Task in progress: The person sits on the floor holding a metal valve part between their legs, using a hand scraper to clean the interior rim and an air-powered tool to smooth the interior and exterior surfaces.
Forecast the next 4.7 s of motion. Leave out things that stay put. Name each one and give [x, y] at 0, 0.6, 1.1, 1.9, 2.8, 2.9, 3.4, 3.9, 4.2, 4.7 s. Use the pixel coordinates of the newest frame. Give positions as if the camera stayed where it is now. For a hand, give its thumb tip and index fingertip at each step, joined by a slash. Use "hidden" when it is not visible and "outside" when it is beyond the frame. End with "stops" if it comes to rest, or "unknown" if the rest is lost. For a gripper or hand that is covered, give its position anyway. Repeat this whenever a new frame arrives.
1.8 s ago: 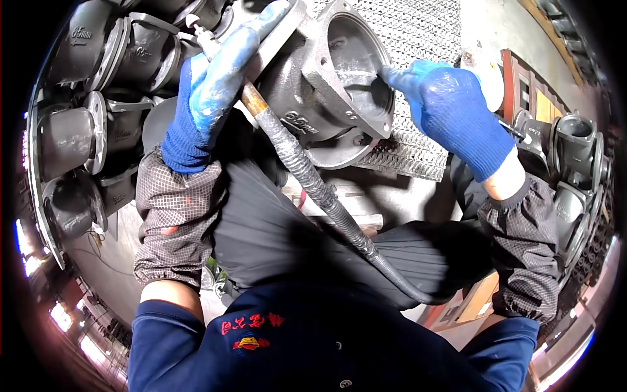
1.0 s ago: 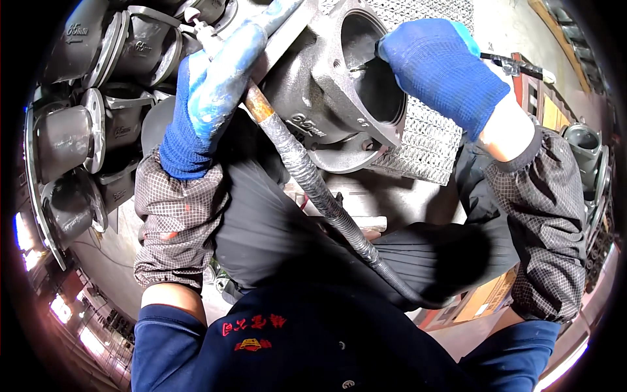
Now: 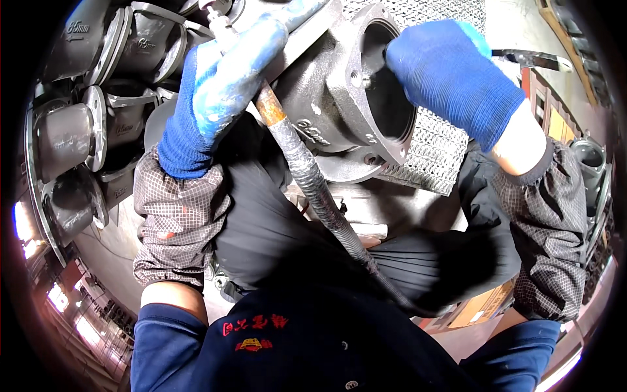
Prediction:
gray cast metal valve body: [325, 90] [351, 87] [338, 90] [312, 76] [349, 100] [348, 93] [334, 62] [355, 56] [345, 106] [345, 88]
flat metal hand scraper: [500, 55] [495, 118] [486, 80] [473, 119] [545, 169] [520, 157] [440, 89] [448, 82] [408, 186] [399, 160]
air grinder with wrapped hose: [289, 142] [308, 134] [275, 140] [247, 138] [489, 201] [471, 192] [405, 144] [415, 149] [435, 175] [432, 149]
left hand: [272, 31]/[297, 9] [287, 49]/[318, 15] [240, 47]/[258, 13] [198, 42]/[234, 27] [311, 66]/[296, 10] [297, 51]/[290, 11] [263, 21]/[276, 13] [300, 44]/[308, 4] [268, 44]/[280, 12] outside/[289, 4]
right hand: [429, 78]/[427, 76] [379, 89]/[360, 73] [505, 110]/[485, 75] [453, 141]/[430, 122] [523, 163]/[505, 126] [499, 152]/[482, 125] [419, 86]/[417, 76] [426, 80]/[414, 71] [434, 117]/[428, 89] [448, 80]/[430, 63]

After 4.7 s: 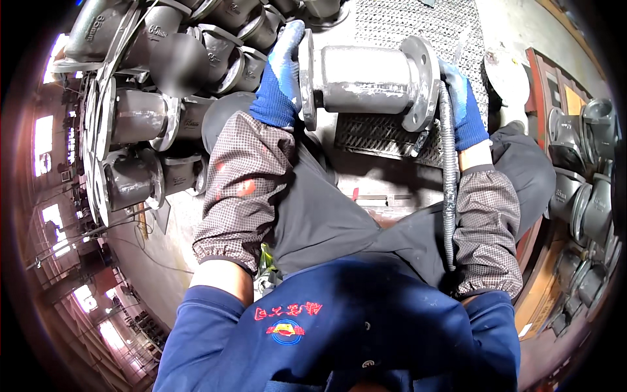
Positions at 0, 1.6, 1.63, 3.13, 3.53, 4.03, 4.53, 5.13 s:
gray cast metal valve body: [364, 80] [396, 99] [395, 98] [400, 97] [389, 96] [383, 96] stops
flat metal hand scraper: [422, 139] [438, 163] [438, 162] [389, 144] [452, 153] [460, 181] [435, 149] [463, 134]
air grinder with wrapped hose: [447, 122] [465, 132] [466, 132] [357, 175] [415, 191] [433, 186] [421, 173] [437, 163]
left hand: [295, 23]/[315, 26] [334, 38]/[348, 38] [335, 35]/[351, 37] [347, 44]/[362, 51] [338, 40]/[351, 48] [334, 37]/[359, 40] stops
right hand: [440, 62]/[424, 54] [467, 78]/[453, 74] [467, 77]/[453, 74] [357, 147]/[345, 149] [414, 156]/[410, 132] [435, 174]/[432, 158] [422, 154]/[418, 142] [444, 129]/[431, 123]

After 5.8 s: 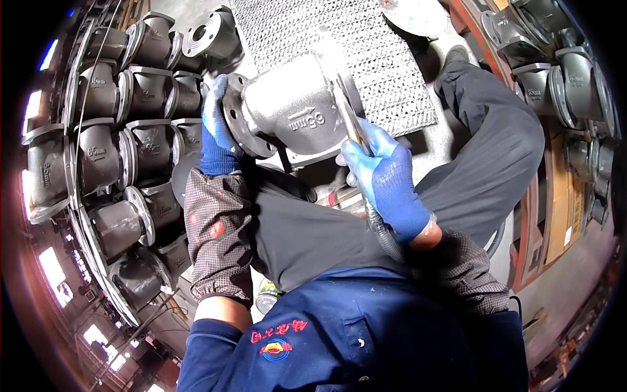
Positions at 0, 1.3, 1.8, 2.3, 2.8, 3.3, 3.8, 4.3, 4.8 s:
gray cast metal valve body: [292, 106] [292, 94] [290, 78] [302, 77] [288, 72] stops
flat metal hand scraper: [360, 122] [379, 122] [422, 102] [403, 102] [426, 79] [363, 229] [311, 166] [368, 122] [351, 92]
air grinder with wrapped hose: [359, 147] [376, 160] [413, 152] [395, 145] [416, 138] [366, 160] [327, 140] [376, 189] hidden
left hand: [216, 80]/[234, 72] [222, 59]/[237, 66] [225, 47]/[248, 55] [329, 58]/[304, 18] [358, 129]/[360, 106] [294, 128]/[331, 120] [288, 132]/[318, 126] [394, 204]/[408, 206] [229, 92]/[223, 78]
right hand: [345, 139]/[351, 119] [366, 138]/[356, 132] [396, 122]/[389, 106] [383, 115]/[374, 105] [404, 99]/[389, 92] [341, 121]/[318, 171] [326, 161]/[332, 149] [348, 74]/[318, 107] [354, 101]/[350, 83]

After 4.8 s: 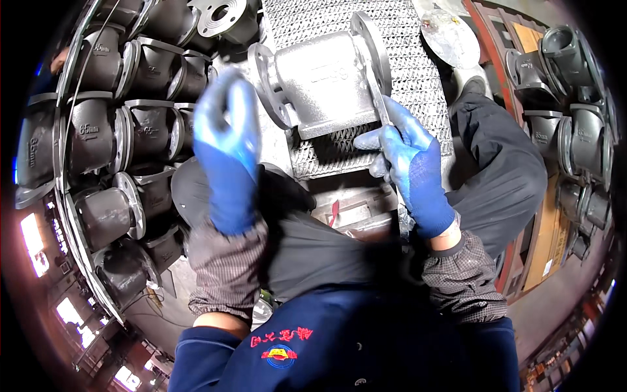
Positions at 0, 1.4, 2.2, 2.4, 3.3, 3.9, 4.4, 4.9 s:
gray cast metal valve body: [320, 80] [342, 103] [340, 102] [341, 102] [344, 81] [345, 106] [346, 106] [350, 109]
flat metal hand scraper: [383, 116] [390, 134] [402, 170] [422, 185] [475, 136] [471, 125] [411, 21] [426, 68]
left hand: [252, 92]/[247, 74] [311, 148]/[317, 127] [315, 156]/[309, 123] [309, 156]/[310, 126] [402, 131]/[412, 96] [279, 75]/[271, 69] [254, 127]/[280, 123] [275, 115]/[267, 81]
right hand: [386, 128]/[381, 105] [387, 136]/[389, 108] [388, 120]/[389, 101] [395, 125]/[390, 107] [473, 99]/[462, 69] [484, 90]/[460, 66] [394, 24]/[389, 22] [407, 70]/[393, 79]

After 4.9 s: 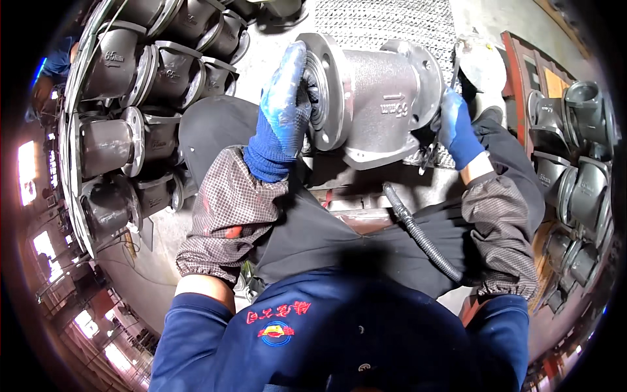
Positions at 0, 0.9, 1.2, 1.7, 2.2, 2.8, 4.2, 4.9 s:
gray cast metal valve body: [374, 100] [386, 124] [404, 118] [383, 92] [391, 102] stops
flat metal hand scraper: [454, 83] [455, 74] [486, 79] [455, 69] [441, 61] [419, 67] [432, 85] [414, 58]
left hand: [308, 80]/[309, 49] [355, 75]/[357, 57] [350, 97]/[354, 80] [341, 101]/[343, 94] [371, 90]/[323, 54] [376, 92]/[341, 50] [377, 84]/[356, 39] [382, 86]/[369, 38]
right hand: [436, 80]/[420, 85] [427, 72]/[417, 61] [457, 80]/[449, 62] [441, 91]/[440, 69] [452, 75]/[447, 49] [437, 75]/[431, 61] [450, 99]/[437, 86] [435, 66]/[419, 52]

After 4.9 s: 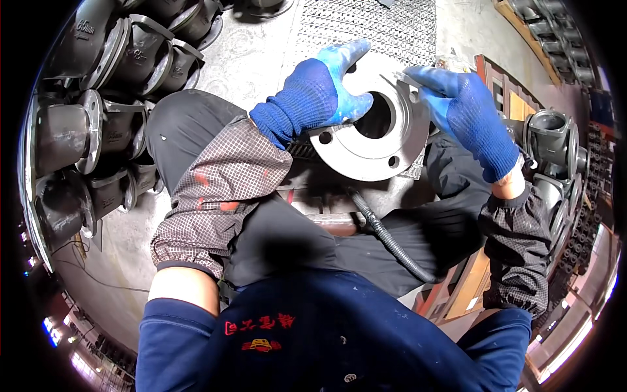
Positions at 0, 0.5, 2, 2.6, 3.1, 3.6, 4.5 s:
gray cast metal valve body: [372, 116] [371, 118] [396, 119] [362, 116] [386, 125] [338, 134] [318, 105]
flat metal hand scraper: [407, 77] [392, 74] [465, 114] [421, 160] [459, 93] [443, 63] hidden
left hand: [368, 98]/[362, 47] [367, 100]/[362, 49] [416, 170]/[429, 135] [357, 55]/[344, 64] [387, 131]/[384, 109] [281, 109]/[278, 89] [255, 57]/[267, 66]
right hand: [426, 89]/[412, 72] [417, 75]/[396, 66] [465, 101]/[453, 89] [433, 109]/[419, 112] [438, 109]/[439, 94] [435, 100]/[422, 70] [369, 76]/[370, 57]

